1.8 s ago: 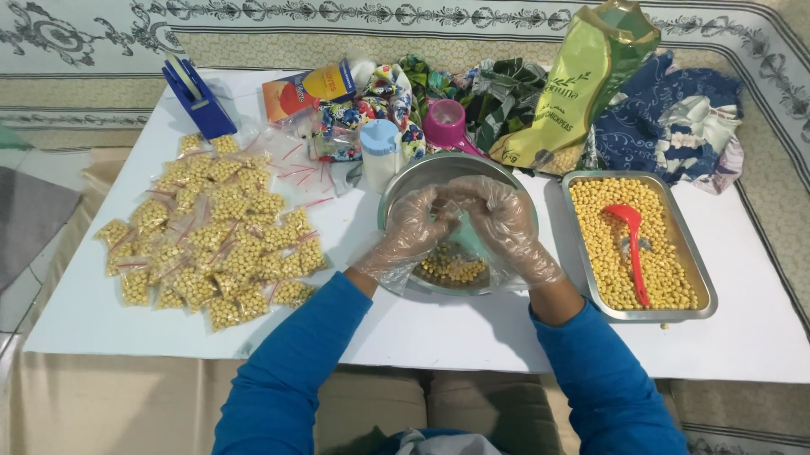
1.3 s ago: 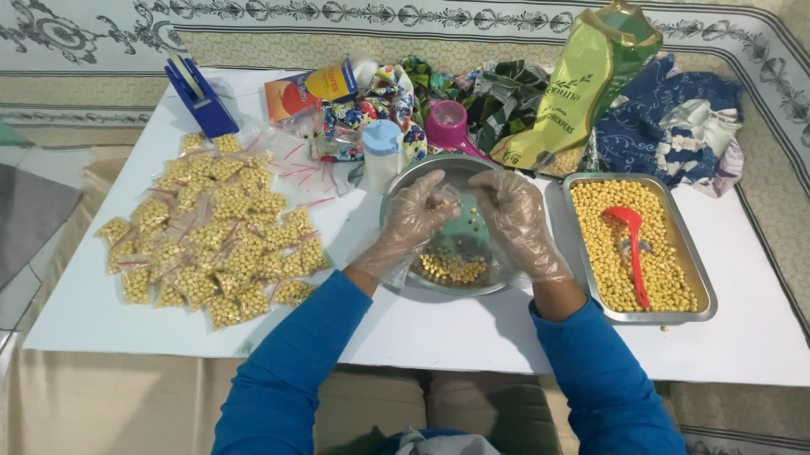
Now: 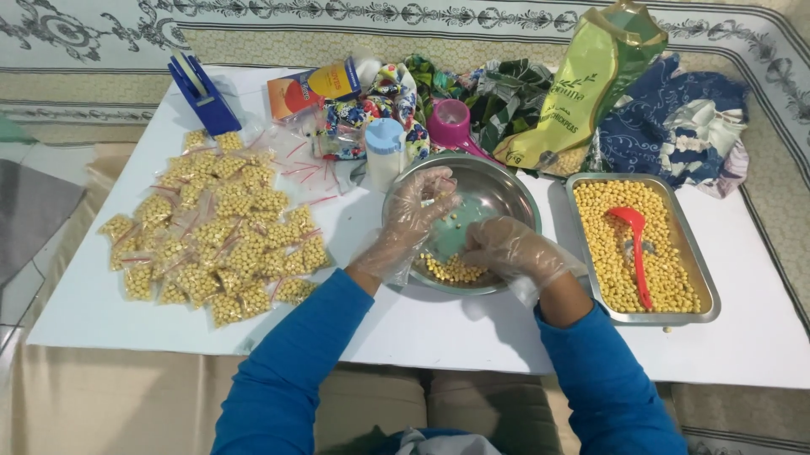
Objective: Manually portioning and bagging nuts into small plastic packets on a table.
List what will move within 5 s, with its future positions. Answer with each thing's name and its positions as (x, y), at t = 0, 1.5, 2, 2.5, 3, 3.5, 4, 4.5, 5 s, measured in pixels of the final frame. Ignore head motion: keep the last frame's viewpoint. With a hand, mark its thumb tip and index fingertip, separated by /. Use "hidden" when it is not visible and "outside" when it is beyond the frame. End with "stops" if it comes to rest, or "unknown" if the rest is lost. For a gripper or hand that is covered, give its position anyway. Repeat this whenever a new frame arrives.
small clear zip packet of chickpeas: (440, 193) (443, 198) (448, 209) (452, 217) (452, 217) (453, 218) (442, 191) (439, 186) (445, 184)
left hand: (460, 199)/(447, 167) (461, 201)/(450, 167) (469, 220)/(463, 188) (467, 223)/(464, 196) (469, 229)/(466, 200) (466, 228)/(467, 198) (459, 191)/(442, 157) (453, 188)/(437, 156) (462, 189)/(447, 157)
right hand: (464, 263)/(468, 252) (450, 267)/(441, 256) (484, 214)/(473, 201) (454, 207)/(451, 194) (470, 199)/(448, 186) (463, 198)/(460, 174) (455, 222)/(459, 193) (438, 247)/(448, 208) (461, 276)/(446, 267)

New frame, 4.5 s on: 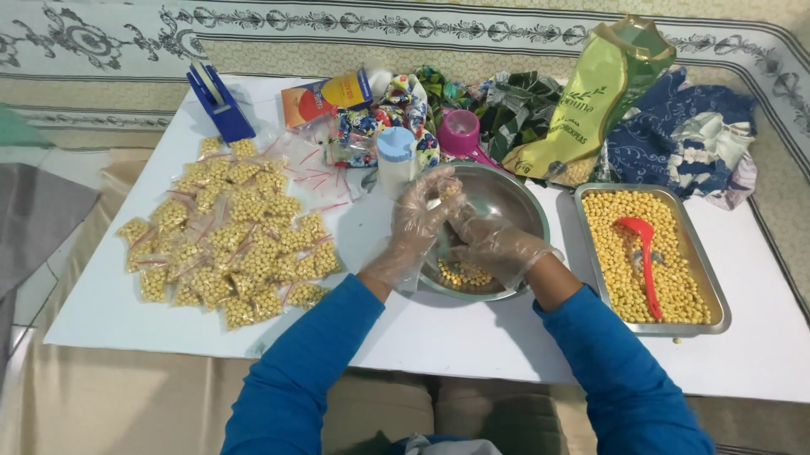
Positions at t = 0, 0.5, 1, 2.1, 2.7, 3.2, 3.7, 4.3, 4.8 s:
small clear zip packet of chickpeas: (449, 193) (455, 192) (456, 196) (459, 209) (462, 211) (459, 206) (477, 203) (474, 214) (468, 221)
left hand: (464, 195)/(447, 164) (472, 197)/(457, 165) (473, 198)/(459, 165) (477, 216)/(470, 184) (477, 218)/(467, 188) (470, 217)/(468, 190) (477, 221)/(476, 197) (477, 196)/(476, 188) (466, 198)/(471, 197)
right hand: (447, 253)/(457, 215) (470, 282)/(455, 274) (470, 265)/(474, 251) (491, 226)/(485, 216) (478, 198)/(464, 191) (480, 188)/(462, 182) (490, 205)/(479, 197) (486, 206)/(473, 201) (483, 215)/(474, 208)

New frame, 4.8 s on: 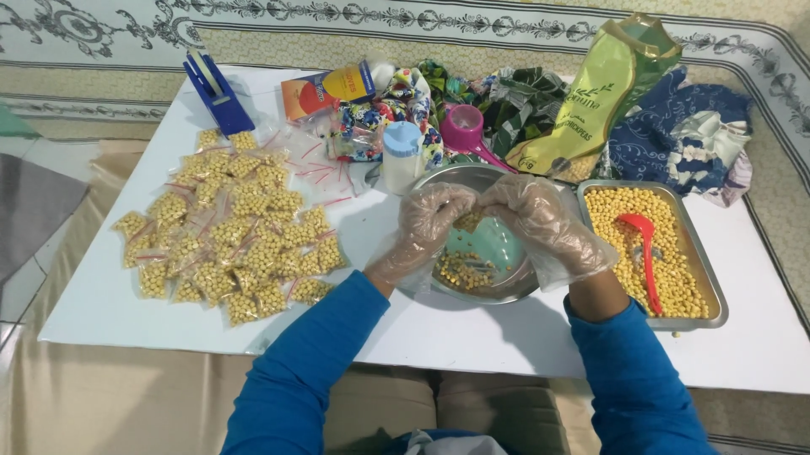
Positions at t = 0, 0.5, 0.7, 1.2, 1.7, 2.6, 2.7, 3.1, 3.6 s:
small clear zip packet of chickpeas: (470, 216) (470, 211) (469, 208) (440, 223) (331, 256) hidden hidden hidden hidden
left hand: (468, 193)/(473, 192) (466, 191)/(471, 192) (467, 189)/(470, 187) (434, 207)/(434, 209) (315, 248)/(314, 249) (270, 254)/(264, 241) (272, 253)/(267, 240) (261, 260)/(254, 240) (326, 250)/(319, 226)
right hand: (485, 210)/(476, 204) (477, 201)/(473, 187) (472, 196)/(473, 176) (451, 206)/(447, 206) (340, 234)/(335, 235) (278, 254)/(269, 243) (277, 254)/(268, 240) (278, 245)/(263, 223) (347, 242)/(332, 216)

